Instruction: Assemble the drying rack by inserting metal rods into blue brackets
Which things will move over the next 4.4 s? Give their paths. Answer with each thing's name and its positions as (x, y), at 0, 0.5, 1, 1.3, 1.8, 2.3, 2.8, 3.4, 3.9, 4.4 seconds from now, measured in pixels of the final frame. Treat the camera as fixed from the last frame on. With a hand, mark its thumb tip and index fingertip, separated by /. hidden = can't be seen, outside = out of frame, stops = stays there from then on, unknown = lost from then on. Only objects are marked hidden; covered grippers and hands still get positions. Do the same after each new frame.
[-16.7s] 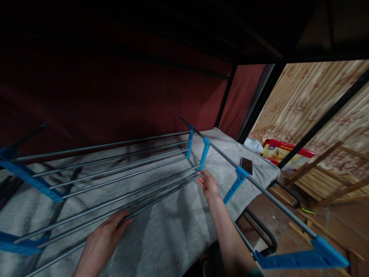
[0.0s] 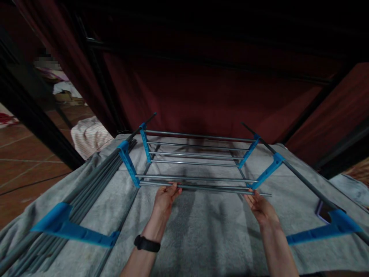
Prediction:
gray metal rod: (203, 189) (204, 190) (190, 185) (186, 180) (166, 167) (202, 182) (195, 194) stops
left hand: (176, 184)/(174, 185) (181, 187)/(177, 186) (181, 183)/(175, 177) (188, 182)/(185, 175) (183, 181)/(186, 171) (196, 195)/(196, 182) (191, 197)/(193, 193) (186, 197)/(185, 196) (188, 200)/(188, 200) (189, 201)/(186, 198)
right hand: (254, 192)/(254, 191) (251, 194)/(252, 192) (257, 201)/(261, 198) (248, 200)/(252, 199) (218, 196)/(217, 194) (229, 192)/(228, 189) (236, 191)/(238, 185) (244, 186)/(244, 188) (245, 189)/(248, 188) (251, 188)/(252, 188)

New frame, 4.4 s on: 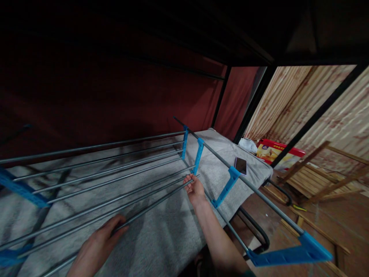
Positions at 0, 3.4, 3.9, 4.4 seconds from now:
gray metal rod: (135, 217) (128, 219) (136, 214) (144, 210)
right hand: (192, 176)/(191, 176) (201, 175)/(203, 176) (202, 178)/(202, 174) (201, 179)/(201, 175)

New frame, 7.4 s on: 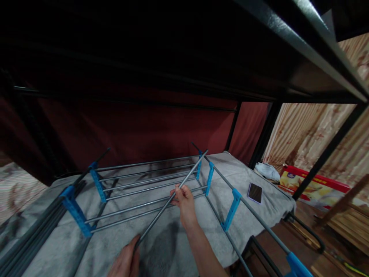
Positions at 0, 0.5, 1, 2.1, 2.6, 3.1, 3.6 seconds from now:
gray metal rod: (170, 201) (175, 199) (174, 187) (149, 233) (148, 239) (158, 235) (157, 234)
right hand: (177, 187)/(176, 188) (170, 201)/(171, 200) (173, 195)/(169, 188) (195, 221)/(191, 214) (195, 224)/(194, 223) (195, 216)/(199, 222) (194, 217)/(197, 220)

